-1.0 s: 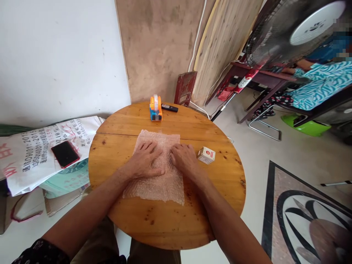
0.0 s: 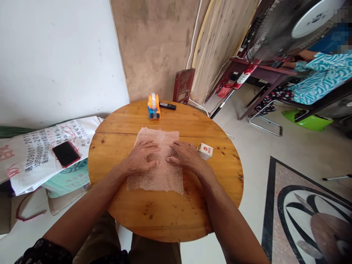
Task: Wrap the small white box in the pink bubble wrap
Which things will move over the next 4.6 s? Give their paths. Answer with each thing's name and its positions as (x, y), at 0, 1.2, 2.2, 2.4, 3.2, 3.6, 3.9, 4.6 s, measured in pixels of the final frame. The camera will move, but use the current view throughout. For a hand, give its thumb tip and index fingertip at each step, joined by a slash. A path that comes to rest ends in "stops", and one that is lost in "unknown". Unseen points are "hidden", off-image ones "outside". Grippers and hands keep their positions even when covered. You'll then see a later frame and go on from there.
small white box with red logo: (205, 151) (159, 154) (157, 159) stops
pink bubble wrap sheet: (157, 161) (155, 162) (155, 162) (155, 162) (155, 162) (155, 162) (155, 162) (157, 153)
left hand: (156, 161)/(160, 149) (153, 154)/(160, 144) (150, 151)/(158, 140) (150, 151)/(158, 140) (149, 152)/(157, 143) (148, 152)/(157, 143) (149, 166)/(155, 158) (146, 170)/(150, 172)
right hand: (169, 158)/(171, 150) (160, 164)/(158, 154) (160, 166)/(158, 152) (159, 167)/(156, 149) (162, 164)/(158, 150) (162, 164)/(157, 150) (160, 164)/(158, 149) (162, 155)/(159, 147)

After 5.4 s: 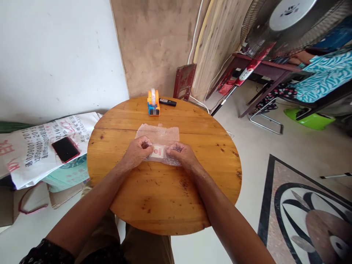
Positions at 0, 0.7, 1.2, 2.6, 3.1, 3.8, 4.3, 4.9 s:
pink bubble wrap sheet: (157, 145) (156, 145) (158, 146) (153, 149) (154, 145) (159, 139) (165, 140) (165, 142)
left hand: (154, 148)/(151, 147) (154, 148)/(150, 148) (155, 149)/(151, 148) (143, 149)/(143, 148) (138, 150)/(133, 146) (153, 148)/(150, 148) (158, 157)/(159, 160) (157, 156)/(161, 156)
right hand: (166, 150)/(171, 152) (167, 148)/(170, 151) (171, 149)/(170, 144) (157, 160)/(153, 149) (158, 155)/(153, 153) (156, 157)/(154, 145) (159, 158)/(158, 140) (164, 161)/(160, 142)

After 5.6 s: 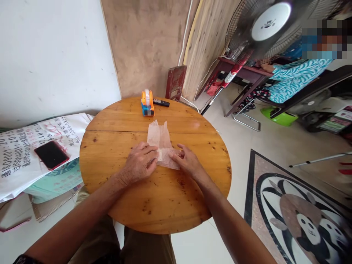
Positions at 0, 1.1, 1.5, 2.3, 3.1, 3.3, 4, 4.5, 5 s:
pink bubble wrap sheet: (162, 146) (156, 143) stops
left hand: (155, 159)/(159, 156) (153, 160)/(159, 158) (151, 161)/(158, 159) (157, 155)/(153, 156) (153, 158)/(154, 157) (154, 158)/(154, 157) (155, 158)/(162, 150) stops
right hand: (170, 154)/(176, 145) (158, 147)/(162, 140) (161, 154)/(159, 141) (166, 159)/(159, 140) (170, 129)/(168, 126) (170, 128)/(169, 128) (165, 129)/(166, 126) (158, 129)/(163, 133) (159, 130)/(161, 128)

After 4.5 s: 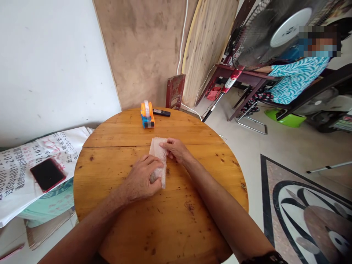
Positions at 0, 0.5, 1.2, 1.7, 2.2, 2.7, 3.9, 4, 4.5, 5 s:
pink bubble wrap sheet: (158, 160) (159, 159) (158, 160) (157, 160) (154, 167) (153, 173) (155, 174) (154, 171) (157, 167) (155, 167)
left hand: (156, 177)/(165, 168) (157, 178)/(165, 168) (157, 177)/(164, 169) (155, 175)/(161, 169) (152, 172)/(148, 165) (156, 174)/(153, 158) (155, 176)/(155, 168) (154, 170)/(155, 168) (157, 170)/(155, 168) (158, 173)/(158, 159)
right hand: (158, 142)/(165, 146) (159, 145)/(162, 142) (157, 146)/(161, 146) (158, 146)/(162, 145) (157, 159)/(162, 158) (156, 177)/(158, 176) (158, 169)/(160, 168) (160, 162)/(161, 163) (159, 167)/(159, 150) (163, 165)/(166, 147)

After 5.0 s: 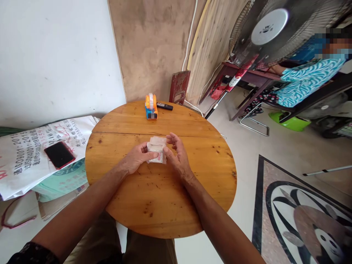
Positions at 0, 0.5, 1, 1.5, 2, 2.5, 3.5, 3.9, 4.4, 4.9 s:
small white box with red logo: (156, 154) (157, 156) (157, 156) (160, 161) (160, 160) (158, 162) (157, 160) stops
pink bubble wrap sheet: (157, 150) (158, 153) (158, 154) (160, 160) (160, 159) (158, 161) (157, 160) stops
left hand: (159, 154)/(160, 145) (162, 159)/(160, 149) (162, 159)/(160, 148) (162, 168)/(162, 155) (162, 166)/(162, 153) (161, 160)/(158, 154) (155, 154)/(156, 152) stops
right hand: (164, 148)/(168, 134) (162, 152)/(159, 148) (171, 145)/(167, 142) (166, 147)/(164, 146) (168, 145)/(164, 146) (162, 150)/(159, 151) (161, 151)/(156, 152) (160, 154)/(156, 154) (160, 155)/(156, 155) (165, 155)/(162, 142)

